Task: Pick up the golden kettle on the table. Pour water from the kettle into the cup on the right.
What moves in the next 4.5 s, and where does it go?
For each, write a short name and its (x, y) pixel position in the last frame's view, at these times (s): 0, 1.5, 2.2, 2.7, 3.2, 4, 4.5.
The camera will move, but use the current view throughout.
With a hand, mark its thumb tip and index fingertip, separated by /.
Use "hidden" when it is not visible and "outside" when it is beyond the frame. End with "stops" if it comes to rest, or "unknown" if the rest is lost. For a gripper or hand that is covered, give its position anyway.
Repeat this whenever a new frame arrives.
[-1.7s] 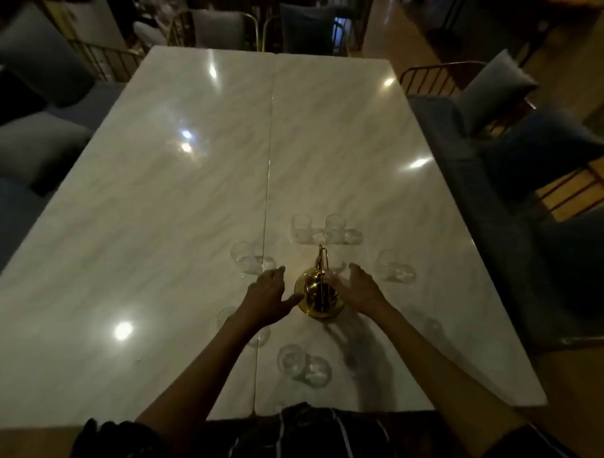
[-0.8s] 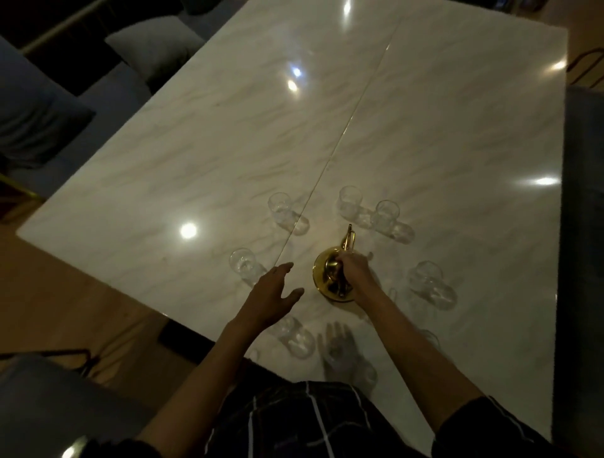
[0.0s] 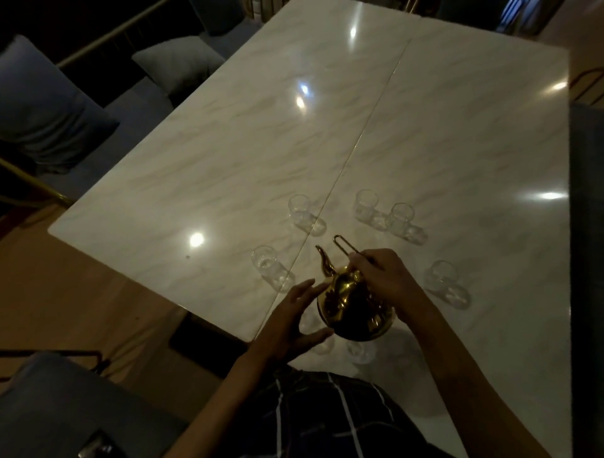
golden kettle: (355, 300) (309, 394) (306, 397) (309, 397) (313, 395) (306, 387) (306, 392)
left hand: (335, 329)/(327, 281) (301, 412)/(325, 365) (299, 416)/(323, 366) (302, 416)/(325, 366) (304, 414)/(329, 366) (300, 408)/(323, 359) (300, 412)/(323, 362)
right hand: (352, 253)/(344, 270) (316, 338)/(313, 365) (313, 342)/(314, 367) (315, 341)/(316, 366) (316, 341)/(322, 368) (311, 334)/(315, 361) (310, 338)/(314, 364)

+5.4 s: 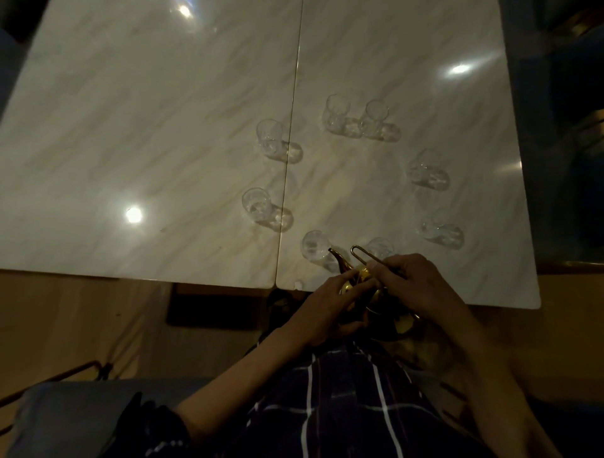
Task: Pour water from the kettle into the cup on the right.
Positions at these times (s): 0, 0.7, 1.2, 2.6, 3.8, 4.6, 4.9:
golden kettle: (381, 302) (410, 308) (468, 319) (494, 324) stops
left hand: (365, 323)/(376, 277) (388, 318)/(409, 284) (438, 329)/(464, 292) (454, 328)/(486, 292) (448, 327)/(481, 293) stops
right hand: (369, 260)/(371, 283) (415, 271)/(411, 291) (469, 273)/(468, 302) (490, 269)/(492, 302) stops

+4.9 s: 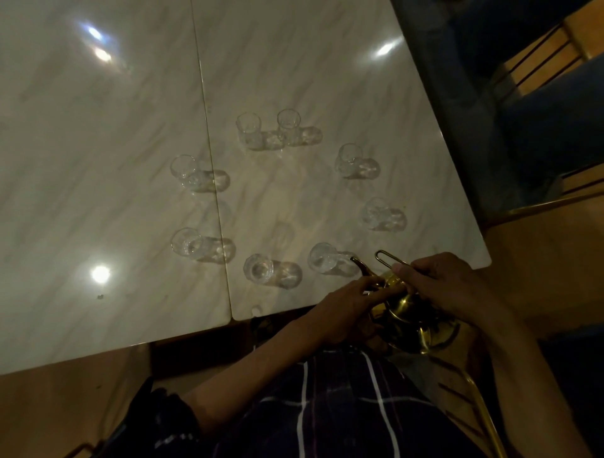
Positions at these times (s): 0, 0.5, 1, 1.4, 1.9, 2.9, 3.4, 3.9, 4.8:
golden kettle: (413, 312) (414, 313) (411, 313) (411, 313) (406, 311) (434, 272) (459, 246) (474, 240) (491, 238)
left hand: (382, 323)/(402, 280) (384, 324)/(402, 281) (380, 323)/(400, 281) (380, 323)/(400, 281) (373, 323)/(394, 280) (409, 284)/(425, 248) (437, 266)/(446, 222) (448, 260)/(457, 214) (458, 255)/(471, 211)
right hand: (392, 261)/(409, 293) (394, 263)/(410, 295) (390, 263)/(405, 293) (390, 263)/(406, 293) (387, 261)/(402, 291) (428, 227)/(433, 254) (450, 195)/(453, 222) (460, 187)/(465, 211) (475, 181)/(481, 206)

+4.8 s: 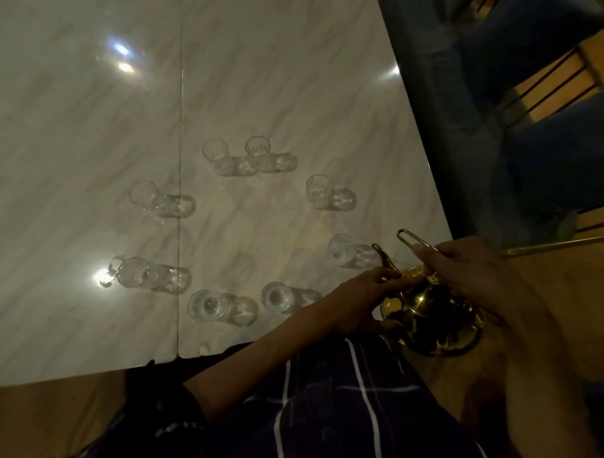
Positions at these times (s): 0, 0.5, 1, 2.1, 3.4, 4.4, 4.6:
golden kettle: (432, 309) (439, 305) (444, 305) (443, 309) (432, 306) stops
right hand: (414, 241)/(420, 272) (419, 237)/(427, 269) (424, 237)/(432, 270) (422, 242)/(431, 275) (412, 239)/(420, 270) stops

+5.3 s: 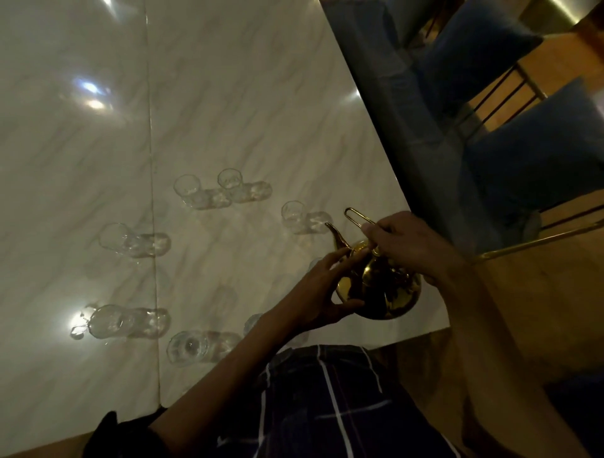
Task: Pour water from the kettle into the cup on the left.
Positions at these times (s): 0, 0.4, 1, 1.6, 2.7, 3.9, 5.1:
golden kettle: (377, 279) (352, 241) (360, 230) (364, 231) (364, 233) stops
left hand: (362, 300)/(363, 246) (342, 268)/(331, 215) (347, 252)/(336, 204) stops
right hand: (363, 223)/(365, 248) (321, 185)/(330, 202) (322, 175)/(334, 187) stops

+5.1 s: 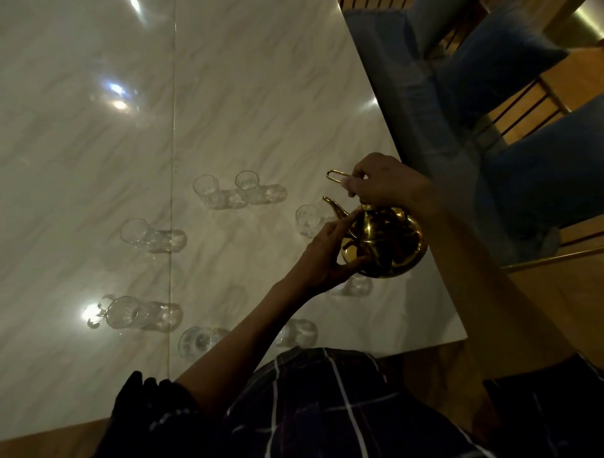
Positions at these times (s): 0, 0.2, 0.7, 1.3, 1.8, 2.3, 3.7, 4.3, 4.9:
golden kettle: (382, 241) (382, 241) (385, 239) (370, 243) (332, 241) (287, 211) (279, 189) (280, 185) (283, 183)
left hand: (365, 256)/(356, 207) (366, 256)/(357, 207) (367, 256)/(358, 207) (354, 257)/(351, 209) (323, 253)/(324, 207) (286, 224)/(279, 180) (268, 193)/(263, 159) (270, 189)/(265, 155) (273, 186)/(266, 151)
right hand: (341, 178)/(351, 190) (341, 178)/(352, 191) (343, 176)/(352, 187) (341, 179)/(349, 196) (319, 181)/(323, 199) (272, 161)/(280, 180) (242, 139)/(255, 153) (242, 132)/(252, 147) (241, 128)/(250, 143)

